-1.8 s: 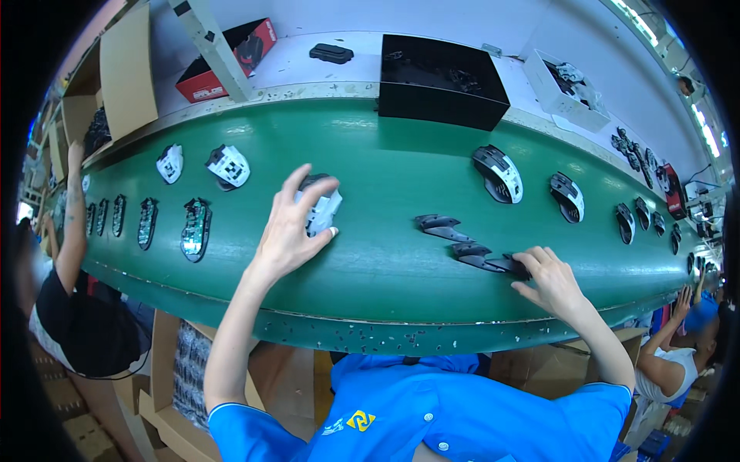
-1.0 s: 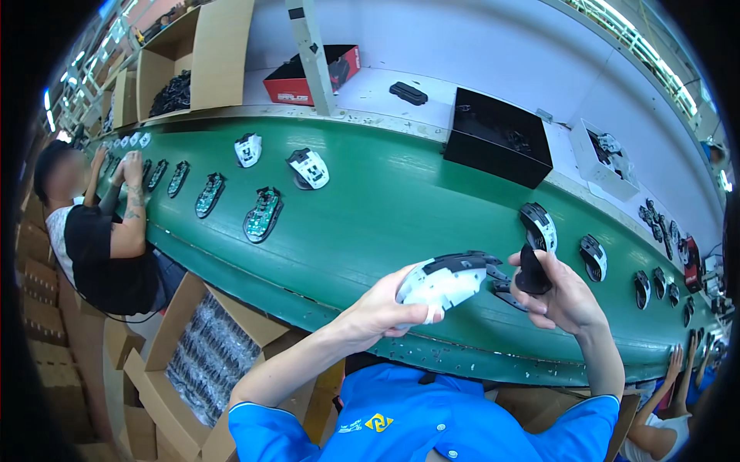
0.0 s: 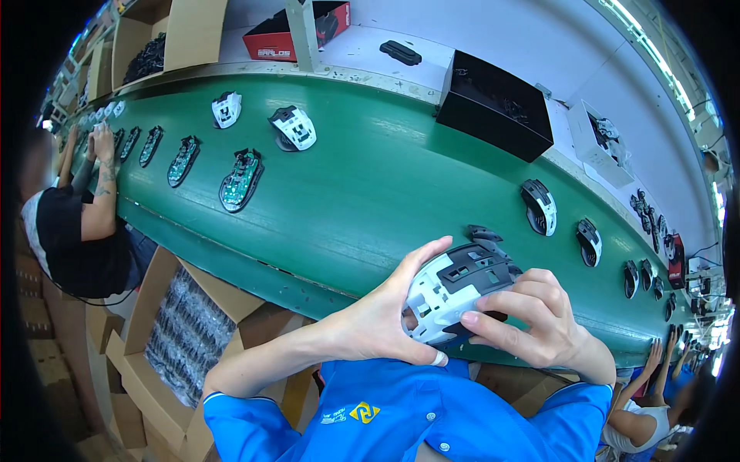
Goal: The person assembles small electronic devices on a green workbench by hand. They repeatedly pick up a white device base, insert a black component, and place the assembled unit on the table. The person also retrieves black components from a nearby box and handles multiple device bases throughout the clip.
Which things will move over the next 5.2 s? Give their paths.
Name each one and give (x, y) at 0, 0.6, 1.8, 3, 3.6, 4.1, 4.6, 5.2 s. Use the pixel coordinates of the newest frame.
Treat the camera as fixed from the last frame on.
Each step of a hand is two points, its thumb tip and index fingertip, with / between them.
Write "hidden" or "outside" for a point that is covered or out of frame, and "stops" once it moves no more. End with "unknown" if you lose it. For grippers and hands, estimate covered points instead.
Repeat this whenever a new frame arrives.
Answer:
white and black mouse shell: (458, 291) (455, 289) (449, 280) (428, 266) (305, 231) (321, 228) (332, 230) (316, 259)
curved black side panel: (476, 323) (472, 324) (477, 308) (433, 302) hidden hidden hidden hidden
small black plastic insert: hidden hidden hidden hidden hidden hidden (495, 72) (439, 222)
small black plastic insert: hidden hidden hidden hidden hidden hidden (497, 68) (441, 212)
left hand: (441, 359)/(445, 240) (434, 348)/(432, 246) (440, 336)/(437, 242) (410, 297)/(418, 248) (252, 218)/(332, 219) (269, 217)/(343, 223) (281, 210)/(361, 229) (263, 237)/(343, 243)
right hand: (478, 335)/(465, 316) (494, 317)/(505, 289) (506, 308)/(456, 217) (472, 319)/(447, 222) (491, 101)/(492, 94) (467, 96)/(475, 85) (494, 74)/(489, 68) (442, 210)/(443, 196)

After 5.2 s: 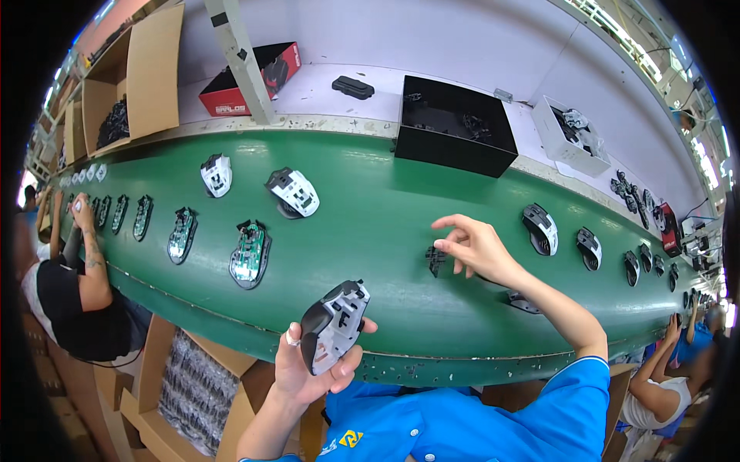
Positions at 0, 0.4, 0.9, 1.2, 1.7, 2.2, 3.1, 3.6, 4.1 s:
white and black mouse shell: (334, 327) (353, 276) (351, 258) (349, 269) (349, 269) (349, 269) (349, 269) (357, 270) (380, 339)
small black plastic insert: (436, 262) (411, 274) (411, 290) (414, 300) (405, 308) (407, 317) (391, 353) (437, 286) (394, 337)
small black plastic insert: (437, 253) (413, 264) (414, 279) (418, 292) (420, 300) (420, 287) (419, 257) stops
left hand: (283, 318)/(354, 305) (361, 305)/(332, 263) (384, 293)/(373, 256) (413, 312)/(406, 289) (402, 316)/(401, 301) (405, 327)/(406, 300) (395, 336)/(417, 313) (365, 296)/(359, 239) (349, 314)/(409, 324)
right hand: (437, 252)/(436, 235) (448, 267)/(423, 250) (427, 283)/(422, 267) (431, 291)/(418, 273) (420, 310)/(416, 288) (425, 320)/(419, 310) (419, 350)/(407, 339) (456, 287)/(454, 275) (433, 338)/(422, 331)

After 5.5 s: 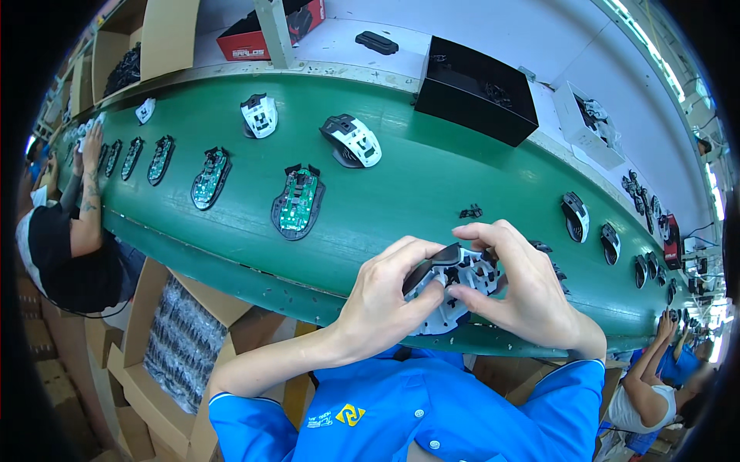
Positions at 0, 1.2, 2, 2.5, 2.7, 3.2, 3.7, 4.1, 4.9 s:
white and black mouse shell: (451, 286) (440, 254) (437, 259) (540, 151) (527, 168) (536, 182) stops
white and black mouse shell: (351, 141) (351, 141) (351, 141) (351, 141) (351, 141) (370, 147) (375, 136) (326, 157) (375, 224)
curved black side panel: (540, 247) (540, 247) (540, 247) (540, 247) (540, 247) (542, 255) (382, 228) (359, 226) (385, 262)
small black plastic insert: (452, 277) (434, 259) (439, 267) hidden hidden hidden hidden hidden hidden
left hand: (435, 284)/(442, 255) (413, 279)/(413, 219) (414, 277)/(413, 225) (340, 197)/(318, 146) (333, 169)/(306, 125) (376, 163)/(376, 117) (374, 160)/(353, 128) (317, 181)/(338, 166) (383, 327)/(338, 165)
right hand: (458, 292)/(463, 229) (438, 269)/(467, 206) (428, 278)/(458, 232) (543, 167)/(549, 147) (526, 193)/(524, 161) (536, 288)/(545, 254) (407, 254)/(401, 221) (380, 234)/(377, 225) (454, 246)/(431, 238)

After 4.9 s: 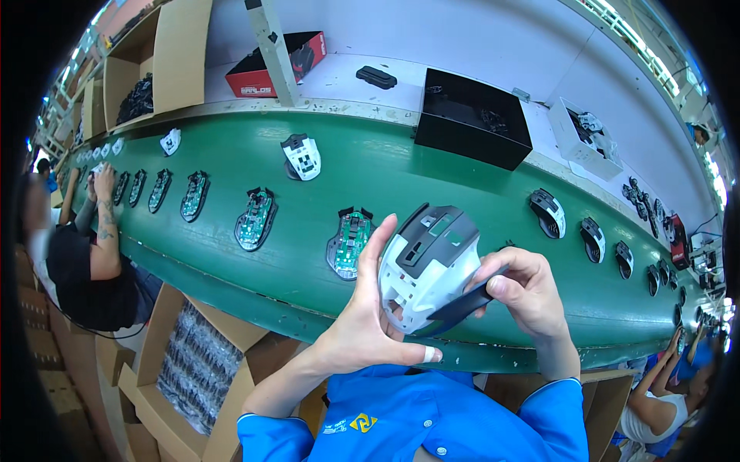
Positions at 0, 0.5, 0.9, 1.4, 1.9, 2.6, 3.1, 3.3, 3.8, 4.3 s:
white and black mouse shell: (428, 268) (428, 270) (426, 269) (427, 271) (425, 283) (426, 291) (417, 296) (414, 288) (343, 271) (357, 267)
curved black side panel: (462, 305) (455, 309) (450, 306) (445, 305) (443, 317) (445, 316) (432, 332) (424, 320) hidden hidden
small black plastic insert: (509, 244) (509, 244) (509, 244) (509, 244) (509, 244) (509, 244) (509, 244) (509, 244) (509, 244) (516, 262)
left hand: (437, 349)/(389, 215) (432, 342)/(387, 217) (430, 338)/(381, 220) (427, 337)/(386, 222) (419, 342)/(392, 251) (413, 346)/(399, 259) (410, 345)/(401, 268) (404, 332)/(400, 272) (294, 246)/(369, 258) (314, 249)/(376, 262)
right hand: (491, 282)/(471, 276) (483, 289)/(474, 277) (479, 288)/(472, 274) (471, 292)/(466, 274) (461, 304)/(476, 251) (477, 309)/(424, 228) (448, 346)/(416, 244) (432, 329)/(414, 237) (516, 261)/(517, 244) (517, 256)/(519, 251)

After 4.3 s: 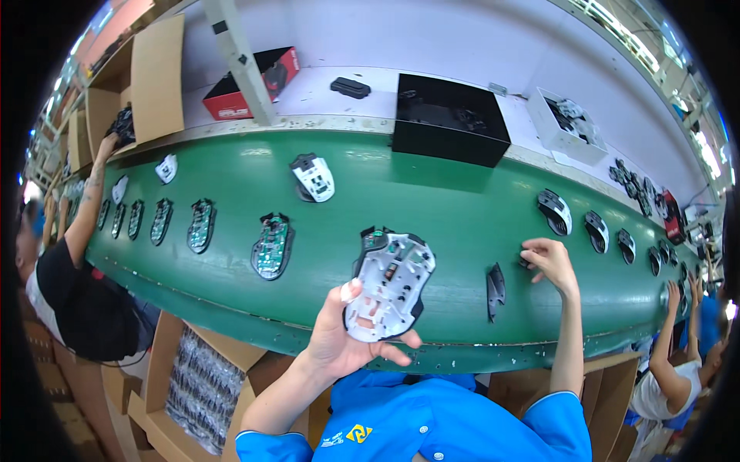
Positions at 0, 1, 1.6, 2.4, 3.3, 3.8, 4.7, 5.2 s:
white and black mouse shell: (388, 286) (422, 349) (397, 342) (339, 315) (296, 297) (300, 286) (310, 291) (531, 182)
small black plastic insert: (527, 262) (430, 335) (407, 335) (379, 297) (350, 289) (350, 296) (348, 301) hidden
left hand: (350, 277)/(407, 280) (436, 340)/(447, 315) (425, 335)/(441, 302) (408, 308)/(410, 278) (387, 293)/(396, 263) (390, 313)/(387, 253) (380, 318)/(373, 265) (308, 220)/(286, 178)
right hand: (525, 254)/(525, 249) (463, 344)/(462, 339) (472, 339)/(444, 318) (424, 313)/(430, 244) (413, 299)/(439, 233) (411, 304)/(436, 240) (398, 315)/(428, 260) (545, 191)/(547, 178)

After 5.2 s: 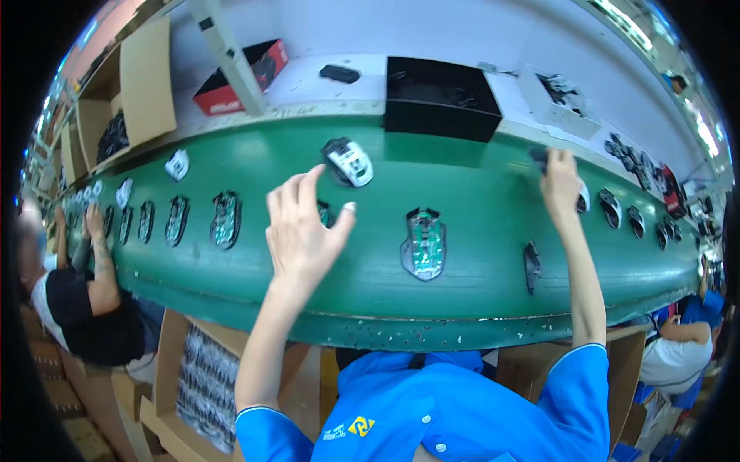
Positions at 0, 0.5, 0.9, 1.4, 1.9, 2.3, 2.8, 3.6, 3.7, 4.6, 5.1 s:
white and black mouse shell: (548, 161) (528, 181) stops
white and black mouse shell: (348, 162) (372, 155) (372, 154) (373, 212) (408, 262) (408, 270) (410, 277) (419, 279) (419, 279) (413, 289) (405, 286)
curved black side panel: (531, 267) (524, 253) (517, 231) (458, 253) (443, 291) (445, 301) (442, 310) (444, 313) (444, 314) (441, 320) (433, 319)
left hand: (341, 208)/(316, 168) (375, 177)/(358, 140) (375, 175)/(345, 154) (381, 239)/(371, 202) (418, 337)/(389, 216) (419, 337)/(381, 219) (417, 345)/(382, 249) (413, 336)/(379, 245) (415, 341)/(378, 247) (423, 345)/(400, 256) (415, 333)/(403, 265)
right hand: (551, 166)/(552, 154) (522, 261)/(533, 248) (527, 216)/(522, 206) (489, 217)/(477, 214) (467, 262)/(461, 249) (461, 285)/(460, 266) (457, 296)/(472, 259) (462, 297)/(472, 255) (461, 298)/(457, 234) (464, 329)/(417, 230) (434, 329)/(404, 241)

